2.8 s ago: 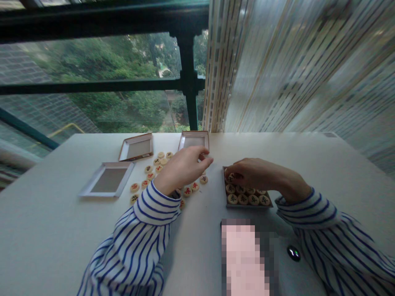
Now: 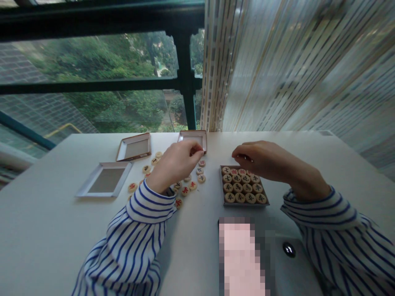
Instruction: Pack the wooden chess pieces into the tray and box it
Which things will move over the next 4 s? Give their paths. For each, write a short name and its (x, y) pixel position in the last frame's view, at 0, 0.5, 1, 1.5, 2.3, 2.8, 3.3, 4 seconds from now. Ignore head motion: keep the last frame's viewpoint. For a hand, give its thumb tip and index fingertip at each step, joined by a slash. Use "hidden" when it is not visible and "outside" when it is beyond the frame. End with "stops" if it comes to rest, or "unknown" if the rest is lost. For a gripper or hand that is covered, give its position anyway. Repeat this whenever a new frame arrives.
round wooden chess piece with black character: hidden (173, 177) (173, 177) (173, 177) hidden hidden (172, 175) (177, 164)
left hand: (203, 152)/(203, 154) (189, 147)/(187, 149) (178, 143)/(177, 146) (168, 149)/(170, 151) (170, 176)/(175, 169) (173, 178)/(176, 173) (173, 177)/(175, 176) (179, 169)/(181, 161)
right hand: (239, 159)/(235, 161) (234, 150)/(228, 153) (230, 156)/(223, 155) (225, 160)/(219, 158) (198, 162)/(196, 163) (199, 166)/(196, 168) (206, 164)/(204, 164) (231, 157)/(224, 156)

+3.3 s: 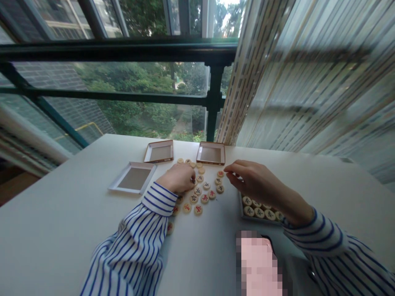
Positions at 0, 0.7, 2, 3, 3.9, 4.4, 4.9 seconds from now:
round wooden chess piece with black character: (193, 182) (203, 172) (255, 171) stops
left hand: (193, 184)/(194, 183) (204, 176)/(204, 170) (257, 178)/(253, 170) (262, 171)/(262, 170) (259, 167)/(255, 164) (259, 170)/(253, 167) (257, 170)/(255, 169)
right hand: (230, 175)/(226, 175) (255, 172)/(247, 170) (260, 171)/(255, 172) (261, 176)/(259, 173) (262, 175)/(258, 169) (263, 176)/(255, 171) (260, 178)/(252, 173)

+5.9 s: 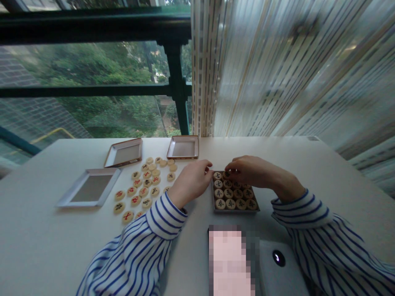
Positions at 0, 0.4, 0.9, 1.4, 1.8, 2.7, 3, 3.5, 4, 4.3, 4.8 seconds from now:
left hand: (213, 170)/(213, 166) (211, 170)/(212, 166) (211, 170)/(212, 166) (211, 171)/(212, 166) (210, 170)/(212, 166) (209, 168)/(210, 164) (200, 160)/(202, 156) (176, 146)/(178, 144) (149, 161)/(151, 158) (143, 173)/(146, 169) (137, 181)/(141, 176)
right hand: (230, 176)/(228, 176) (230, 176)/(228, 176) (233, 175)/(228, 177) (232, 176)/(227, 178) (231, 176)/(227, 178) (233, 171)/(228, 170) (232, 160)/(230, 163) (228, 160)/(225, 163) (222, 165)/(219, 167) (217, 166)/(213, 167) (194, 170)/(194, 172)

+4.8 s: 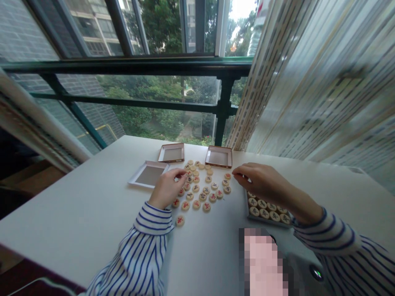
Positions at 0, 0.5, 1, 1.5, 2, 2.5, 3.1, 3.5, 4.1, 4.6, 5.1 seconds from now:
round wooden chess piece with black character: (196, 180) hidden hidden hidden (193, 177) (199, 178) (216, 179) (236, 180) (260, 177) (272, 176) (268, 177)
left hand: (187, 177)/(187, 174) (192, 180)/(191, 174) (191, 181)/(192, 176) (191, 179)/(192, 174) (194, 177)/(191, 168) (202, 179)/(200, 170) (216, 182)/(215, 170) (232, 183)/(233, 171) (257, 181)/(257, 167) (271, 181)/(271, 168) (269, 183)/(266, 174)
right hand: (237, 176)/(234, 178) (216, 173)/(217, 177) (209, 178)/(210, 182) (211, 178)/(213, 183) (217, 178)/(219, 182) (230, 178)/(229, 181) (246, 180)/(241, 181) (254, 181)/(248, 182) (269, 180)/(263, 181) (274, 178)/(268, 177) (272, 178)/(266, 178)

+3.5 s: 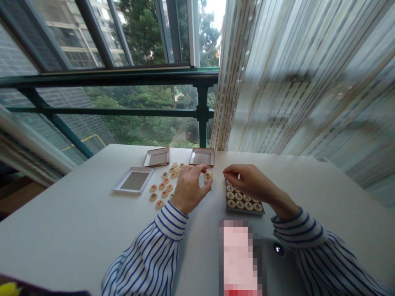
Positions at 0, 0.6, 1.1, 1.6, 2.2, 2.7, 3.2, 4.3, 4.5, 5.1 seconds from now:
round wooden chess piece with black character: (208, 176) (228, 171) (239, 170) (237, 172) (238, 169) (238, 171) (236, 173) (245, 181) stops
left hand: (208, 179)/(208, 168) (230, 175)/(229, 163) (242, 174)/(241, 162) (241, 176)/(238, 168) (244, 173)/(239, 168) (238, 168)/(239, 167) (237, 170)/(237, 170) (227, 174)/(228, 174) stops
right hand: (226, 175)/(223, 177) (239, 173)/(235, 175) (243, 171)/(240, 171) (242, 171)/(239, 172) (243, 172)/(240, 171) (241, 171)/(238, 170) (238, 178)/(235, 172) (247, 184)/(247, 182) (248, 185)/(247, 183) (247, 185)/(247, 185)

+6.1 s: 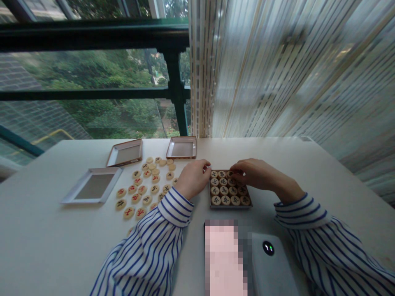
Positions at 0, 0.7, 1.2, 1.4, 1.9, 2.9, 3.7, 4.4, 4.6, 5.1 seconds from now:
left hand: (210, 168)/(211, 166) (210, 168)/(211, 166) (211, 168)/(211, 166) (211, 168)/(211, 166) (210, 168)/(211, 166) (210, 168)/(211, 166) (201, 157)/(202, 156) (185, 147)/(186, 142) (172, 155)/(174, 149) (139, 175)/(145, 170)
right hand: (235, 175)/(234, 176) (235, 174)/(230, 176) (235, 175)/(230, 177) (235, 175)/(229, 176) (235, 176)/(229, 176) (236, 175)/(229, 176) (241, 163)/(235, 163) (238, 161)/(227, 158) (234, 165)/(224, 161) (224, 172)/(217, 169)

